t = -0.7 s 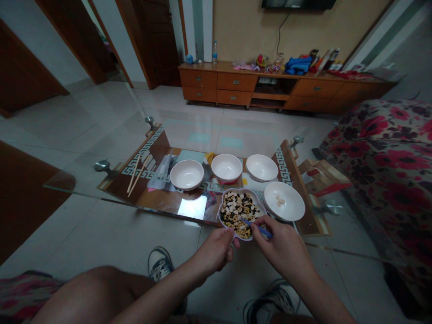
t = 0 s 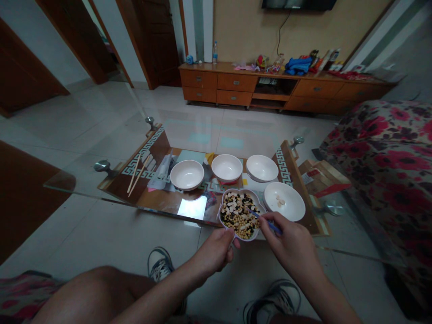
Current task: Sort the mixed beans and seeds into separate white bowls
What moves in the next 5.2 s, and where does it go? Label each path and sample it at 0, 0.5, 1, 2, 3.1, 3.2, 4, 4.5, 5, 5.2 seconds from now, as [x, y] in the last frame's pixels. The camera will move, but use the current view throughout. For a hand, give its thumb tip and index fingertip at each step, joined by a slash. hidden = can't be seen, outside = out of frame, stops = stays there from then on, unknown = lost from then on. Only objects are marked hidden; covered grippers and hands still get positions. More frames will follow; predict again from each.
blue tweezers: [266, 222] [287, 210] [260, 224] [252, 227] [283, 210] [281, 211] [270, 222] [271, 225] [270, 224] [276, 222]
right hand: [262, 219]/[262, 221] [285, 211]/[288, 211] [258, 222]/[257, 221] [251, 227]/[247, 222] [279, 211]/[281, 208] [277, 211]/[278, 209] [266, 220]/[270, 223] [268, 223]/[273, 226] [267, 222]/[271, 228] [271, 218]/[275, 223]

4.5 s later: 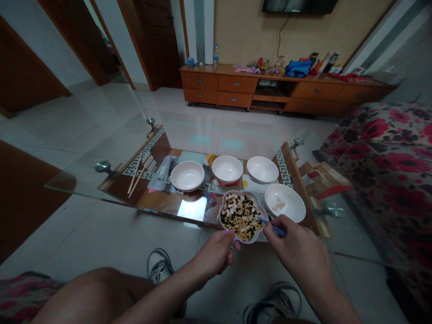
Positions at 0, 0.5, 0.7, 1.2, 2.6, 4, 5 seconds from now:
blue tweezers: [271, 227] [271, 226] [277, 224] [290, 214] [265, 225] [280, 219] [269, 222]
right hand: [269, 225]/[273, 228] [268, 224]/[272, 230] [271, 220]/[275, 225] [289, 215]/[293, 216] [263, 225]/[265, 227] [275, 216]/[277, 216] [265, 220]/[267, 221]

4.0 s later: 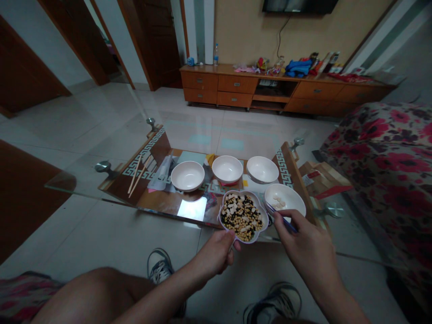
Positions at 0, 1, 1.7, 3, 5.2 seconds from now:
blue tweezers: [281, 219] [269, 222] [268, 222] [265, 225] [263, 289]
left hand: [233, 227]/[238, 246] [234, 226]/[238, 246] [233, 226]/[237, 246] [235, 226]/[238, 246] [229, 236]/[233, 257]
right hand: [276, 216]/[278, 215] [265, 220]/[267, 221] [265, 220]/[264, 222] [262, 221]/[263, 223] [270, 283]/[248, 248]

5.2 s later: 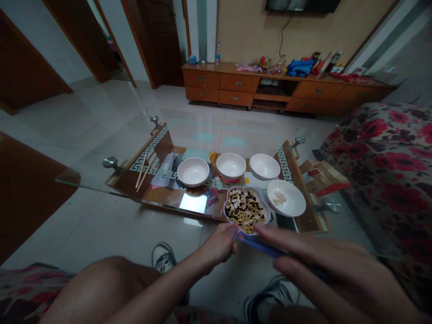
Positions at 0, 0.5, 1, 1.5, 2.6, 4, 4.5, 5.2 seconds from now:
blue tweezers: [273, 252] [268, 221] [268, 225] [265, 224] [269, 222] [286, 208] [276, 212] [266, 215]
right hand: [278, 248]/[259, 223] [266, 220]/[264, 220] [267, 226]/[261, 223] [266, 226]/[260, 223] [267, 223]/[263, 221] [283, 205]/[284, 206] [273, 211]/[275, 211] [265, 214]/[265, 214]

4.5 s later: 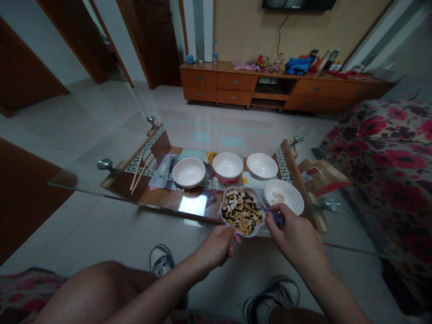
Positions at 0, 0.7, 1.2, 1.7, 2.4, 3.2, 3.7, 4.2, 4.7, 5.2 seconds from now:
blue tweezers: [271, 215] [260, 218] [258, 219] [259, 220] [259, 220] [285, 208] [274, 219] [276, 223] [273, 223] [271, 224]
right hand: [268, 214]/[270, 214] [259, 218]/[260, 218] [256, 217]/[256, 218] [256, 217]/[258, 219] [255, 217]/[255, 219] [281, 206]/[283, 207] [270, 217]/[272, 218] [272, 220]/[274, 224] [270, 220]/[271, 225] [267, 220]/[269, 225]

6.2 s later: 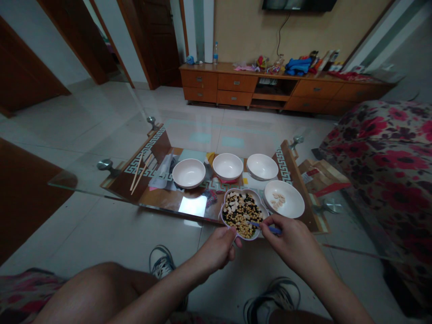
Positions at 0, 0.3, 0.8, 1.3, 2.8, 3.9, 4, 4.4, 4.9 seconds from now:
blue tweezers: [265, 227] [264, 228] [279, 217] [289, 210] [250, 221] [265, 215] [276, 214] [295, 207] [284, 210]
right hand: [261, 223]/[262, 228] [259, 224]/[260, 229] [274, 213]/[274, 216] [286, 208]/[288, 209] [247, 218]/[249, 223] [261, 212]/[261, 213] [270, 210]/[270, 210] [292, 206]/[296, 207] [280, 209]/[282, 209]

